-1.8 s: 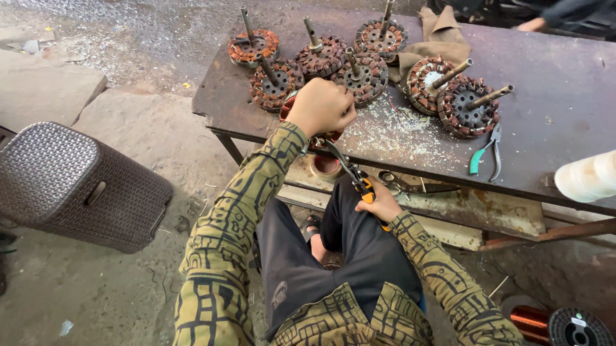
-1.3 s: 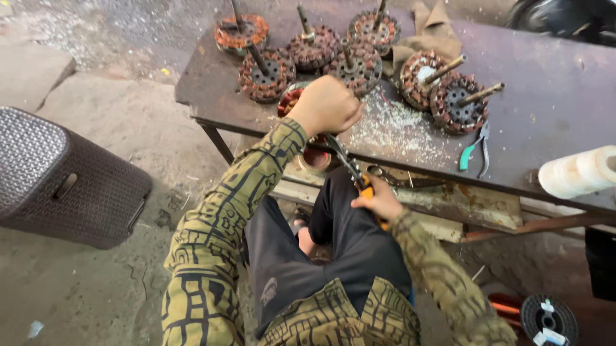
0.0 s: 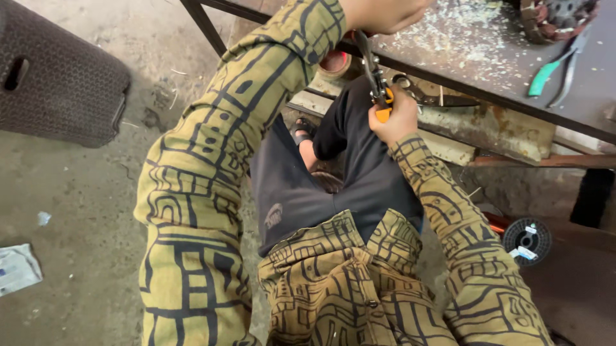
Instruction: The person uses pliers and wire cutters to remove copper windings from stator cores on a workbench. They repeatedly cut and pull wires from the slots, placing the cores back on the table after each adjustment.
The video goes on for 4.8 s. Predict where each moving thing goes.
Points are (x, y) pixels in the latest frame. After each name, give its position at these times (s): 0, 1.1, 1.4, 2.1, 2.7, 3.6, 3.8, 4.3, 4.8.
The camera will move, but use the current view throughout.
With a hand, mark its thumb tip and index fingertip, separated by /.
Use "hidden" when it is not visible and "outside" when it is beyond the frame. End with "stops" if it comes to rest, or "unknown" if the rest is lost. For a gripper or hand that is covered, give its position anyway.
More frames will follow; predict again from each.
orange and black handled metal snips: (378, 85) (380, 94) (375, 94) (350, 102) (333, 107) (373, 92) (376, 92) (391, 108) (389, 106)
left hand: (421, 19)/(411, 10) outside (399, 13)/(380, 8) outside outside outside outside outside outside
right hand: (376, 106)/(384, 100) (372, 118)/(382, 105) (372, 108)/(383, 96) (354, 120)/(365, 105) (348, 126)/(361, 95) (366, 113)/(377, 98) (368, 116)/(379, 99) (383, 131)/(385, 130) (376, 130)/(380, 131)

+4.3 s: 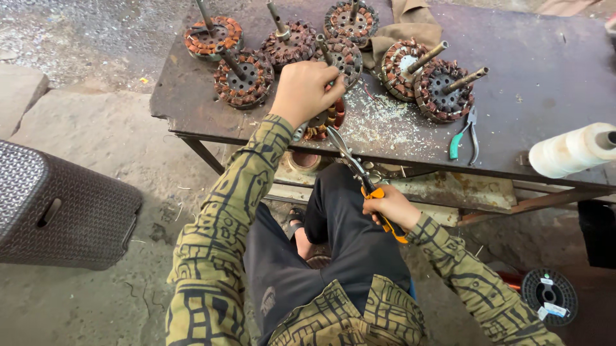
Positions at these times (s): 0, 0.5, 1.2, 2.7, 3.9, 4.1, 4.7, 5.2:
orange and black handled metal snips: (368, 186) (365, 186) (353, 175) (360, 181) (348, 178) (350, 181) (372, 193) (385, 177)
left hand: (344, 79)/(329, 83) (344, 78)/(330, 82) (352, 93)/(338, 91) (352, 78)/(342, 79) (359, 100)/(344, 100) (360, 102)/(346, 100) (364, 102)/(348, 102) (365, 102)/(351, 98)
right hand: (366, 207)/(368, 205) (359, 208)/(363, 208) (348, 192)/(354, 180) (354, 203)/(359, 198) (348, 187)/(355, 174) (348, 201)/(357, 182) (366, 216)/(370, 211) (378, 198)/(382, 186)

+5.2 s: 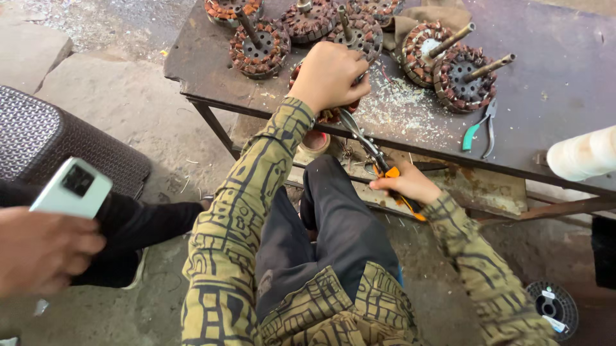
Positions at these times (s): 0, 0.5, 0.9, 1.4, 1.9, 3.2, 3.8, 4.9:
orange and black handled metal snips: (381, 163) (363, 158) (356, 157) (368, 159) (344, 156) (365, 174) (381, 160) (362, 170)
stator with red and copper windings and green rim: (325, 92) (313, 86) (314, 81) (316, 94) (318, 87) (315, 86) (320, 83) (332, 91)
left hand: (366, 79)/(352, 75) (368, 97)/(354, 89) (370, 97)/(358, 90) (365, 100)/(351, 94) (364, 89)/(352, 82) (371, 82)/(356, 78) (381, 91)/(372, 84) (379, 81)/(361, 82)
right hand: (372, 183)/(377, 173) (360, 173)/(368, 156) (352, 168)/(363, 160) (366, 181)/(379, 173) (343, 168)/(354, 159) (357, 192)/(368, 182) (379, 172)/(386, 149) (360, 181)/(369, 176)

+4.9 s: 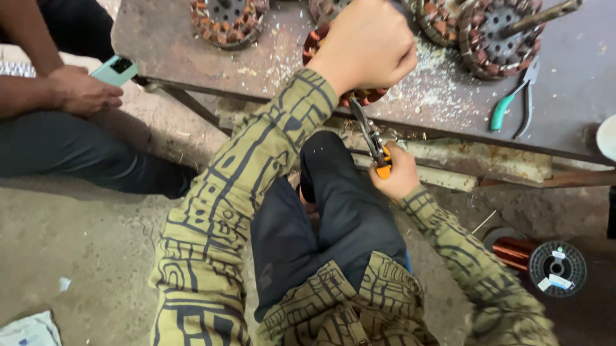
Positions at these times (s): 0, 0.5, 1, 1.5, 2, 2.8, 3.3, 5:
orange and black handled metal snips: (378, 152) (368, 154) (392, 152) (373, 141) (385, 168) (384, 173) (403, 162) (370, 130)
stator with red and copper windings and green rim: (345, 65) (350, 60) (349, 62) (346, 61) (353, 71) (349, 68) (347, 62) (373, 33)
left hand: (410, 52)/(383, 53) (410, 22)/(383, 30) (414, 37)/(387, 40) (420, 67)/(399, 59) (419, 40)/(391, 46) (413, 46)/(384, 51) (416, 47)/(388, 51) (438, 88)/(414, 78)
right hand: (375, 165)/(386, 160) (366, 167)/(377, 157) (383, 173)/(401, 159) (367, 151)/(380, 144) (379, 180)/(395, 163) (368, 187)/(381, 168) (386, 186)/(395, 176) (364, 158)/(380, 142)

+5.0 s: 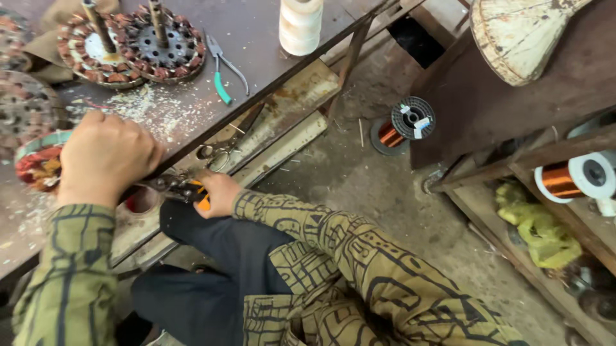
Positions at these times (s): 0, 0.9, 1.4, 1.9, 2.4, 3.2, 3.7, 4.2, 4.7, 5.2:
orange and black handled metal snips: (183, 188) (168, 192) (204, 197) (200, 203) (310, 181) (317, 204) (335, 197) (290, 207) (232, 266) (301, 174)
stator with red and copper windings and green rim: (50, 161) (44, 176) (41, 184) (46, 181) stops
right hand: (201, 209)/(201, 187) (179, 208)/(178, 193) (211, 215)/(212, 195) (212, 215)/(206, 196) (316, 196)/(314, 172) (330, 217)/(322, 190) (342, 213)/(338, 186) (291, 233)/(281, 202) (256, 274)/(222, 250) (298, 202)/(302, 199)

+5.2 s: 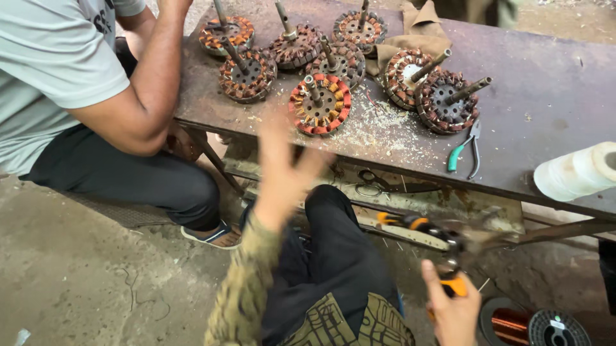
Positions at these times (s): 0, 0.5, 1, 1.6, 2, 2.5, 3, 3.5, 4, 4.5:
orange and black handled metal snips: (448, 252) (509, 276) (498, 277) (475, 243) (579, 35) (473, 36) (490, 24) (471, 47) (548, 23) (485, 40)
stator with red and copper windings and green rim: (320, 105) (321, 105) (349, 115) (407, 114) (400, 115) stops
left hand: (326, 157)/(303, 120) (308, 89)/(306, 92) (358, 114)/(345, 91) (408, 124)/(403, 99) (400, 127)/(383, 95) (393, 124)/(379, 93) (384, 125)/(382, 101) stops
right hand: (424, 267)/(426, 269) (497, 300)/(502, 308) (477, 300)/(484, 308) (460, 270)/(461, 283) (551, 66)/(537, 81) (461, 80)/(468, 95) (462, 78)/(473, 91) (462, 95)/(469, 103) (523, 61)/(523, 81) (481, 71)/(481, 85)

